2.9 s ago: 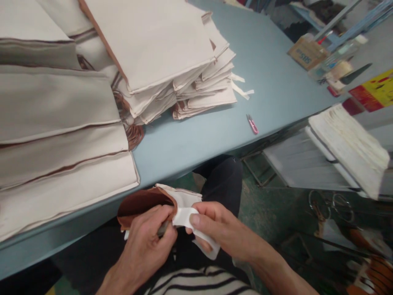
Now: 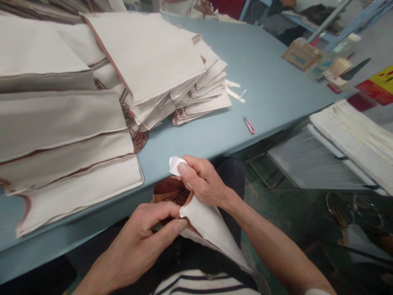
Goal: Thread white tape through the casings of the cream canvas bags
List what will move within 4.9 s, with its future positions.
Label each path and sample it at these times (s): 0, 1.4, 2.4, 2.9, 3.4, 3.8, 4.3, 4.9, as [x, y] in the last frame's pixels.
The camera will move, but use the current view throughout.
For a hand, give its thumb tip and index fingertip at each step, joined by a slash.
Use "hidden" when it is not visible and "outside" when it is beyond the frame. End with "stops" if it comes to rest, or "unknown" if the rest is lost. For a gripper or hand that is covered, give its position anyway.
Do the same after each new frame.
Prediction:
cream canvas bag with brown lining: [198, 220] [195, 224] [162, 201] [183, 208] [174, 208] [174, 209] [168, 214] [166, 212]
white tape strip: [177, 166] [192, 170] [180, 174] [213, 166] [188, 207] [187, 198] [186, 201] [182, 198]
left hand: [185, 217]/[187, 240] [185, 209]/[183, 236] [186, 213]/[196, 215] [169, 212]/[179, 213] [176, 192]/[173, 209] [174, 191]/[175, 211] [167, 192]/[161, 220] [162, 192]/[160, 217]
right hand: [176, 165]/[187, 181] [187, 165]/[182, 182] [173, 173]/[164, 185] [214, 150]/[213, 165] [182, 200]/[182, 209] [180, 191]/[185, 203] [173, 194]/[178, 204] [169, 194]/[174, 200]

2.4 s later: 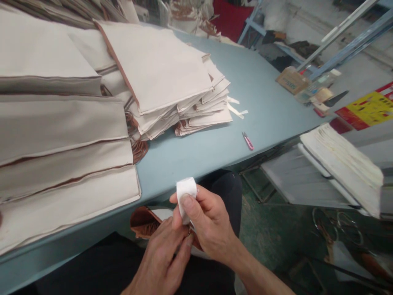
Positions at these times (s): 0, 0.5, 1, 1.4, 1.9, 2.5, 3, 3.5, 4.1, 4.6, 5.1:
cream canvas bag with brown lining: [161, 220] [183, 229] [177, 231] [177, 233] [170, 238] [167, 236] [169, 234] [172, 254] [175, 253] [178, 246] [173, 247]
white tape strip: [186, 193] [220, 186] [193, 231] [192, 221] [190, 223] [185, 218] [186, 223] [171, 234] [172, 224] [188, 223] [186, 227]
left hand: [187, 235]/[198, 237] [168, 233]/[178, 234] [179, 213]/[174, 231] [178, 211]/[177, 234] [170, 212]/[161, 244] [163, 211]/[158, 240] [166, 228]/[168, 240] [163, 237]/[170, 249] [174, 239]/[168, 249] [173, 231]/[167, 229] [178, 236]/[177, 239]
right hand: [180, 194]/[168, 205] [224, 170]/[219, 184] [187, 223]/[185, 233] [185, 212]/[189, 226] [176, 215]/[181, 226] [171, 214]/[176, 220] [169, 218]/[175, 223] [163, 218]/[172, 224] [171, 221]/[176, 229] [186, 214]/[186, 222] [172, 228]/[181, 231]

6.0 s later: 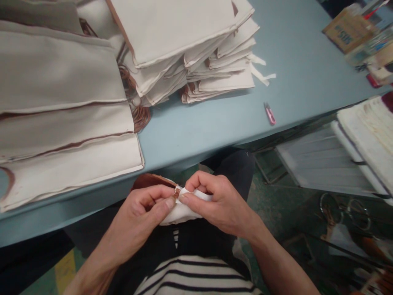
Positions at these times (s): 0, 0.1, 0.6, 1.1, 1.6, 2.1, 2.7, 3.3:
cream canvas bag with brown lining: [174, 207] [174, 207] [174, 208] [172, 206] [167, 197] [173, 217] [171, 215] [177, 218]
white tape strip: [195, 195] [196, 195] [193, 194] [191, 193] [191, 203] [190, 206] [179, 217] [181, 213]
left hand: [180, 199]/[184, 204] [180, 198]/[183, 205] [177, 196]/[183, 197] [175, 194]/[180, 199] [171, 203]/[172, 211] [172, 204]/[173, 215] [169, 212]/[176, 224] [168, 203]/[166, 209]
right hand: [179, 196]/[187, 202] [180, 196]/[188, 201] [178, 193]/[188, 200] [179, 191]/[185, 197] [175, 195]/[179, 204] [176, 199]/[180, 207] [161, 214]/[178, 207] [165, 200]/[177, 201]

